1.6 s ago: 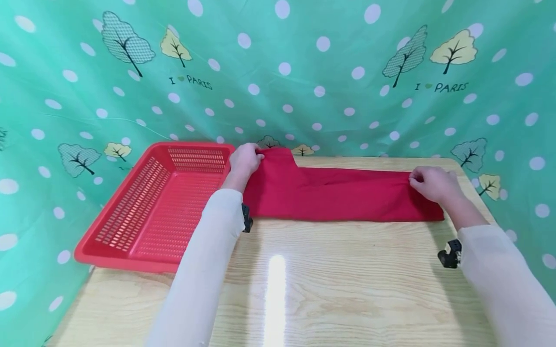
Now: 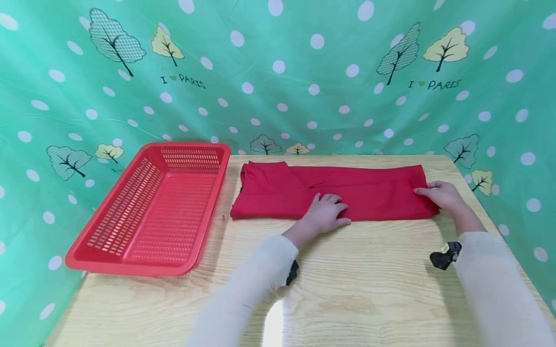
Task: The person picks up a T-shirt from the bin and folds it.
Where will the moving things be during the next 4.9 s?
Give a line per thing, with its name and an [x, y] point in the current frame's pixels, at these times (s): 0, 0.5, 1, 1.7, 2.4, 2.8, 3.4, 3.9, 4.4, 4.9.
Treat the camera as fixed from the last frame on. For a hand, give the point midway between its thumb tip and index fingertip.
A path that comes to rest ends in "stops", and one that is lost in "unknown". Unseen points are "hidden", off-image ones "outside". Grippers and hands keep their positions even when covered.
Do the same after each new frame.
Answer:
red T-shirt: [334, 190] [333, 191] [320, 191] [308, 192] [293, 187] [299, 190] [305, 190] [298, 191] stops
left hand: [347, 215] [366, 218] [389, 197] [363, 186] [317, 197] [304, 210] [302, 185] [311, 191] [309, 195] [352, 219]
right hand: [421, 189] [415, 180] [388, 174] [370, 158] [316, 166] [323, 177] [356, 181] [353, 182] [353, 180] [354, 175]

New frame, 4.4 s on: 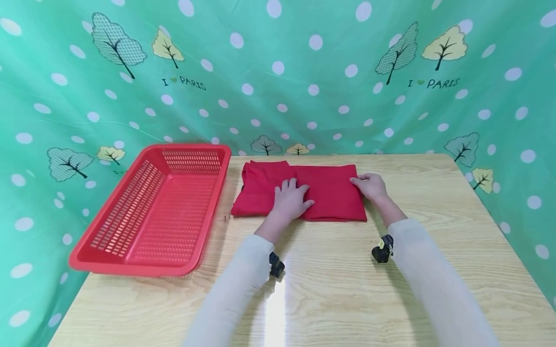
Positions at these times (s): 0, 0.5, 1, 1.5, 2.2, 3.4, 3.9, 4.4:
red T-shirt: [301, 190] [299, 190] [299, 190] [307, 190] [307, 188] [287, 193] [283, 193] hidden
left hand: [309, 195] [353, 219] [350, 215] [358, 207] [350, 191] [264, 180] [257, 192] unknown
right hand: [353, 180] [354, 175] [353, 170] [362, 163] [355, 144] [271, 146] [268, 156] unknown

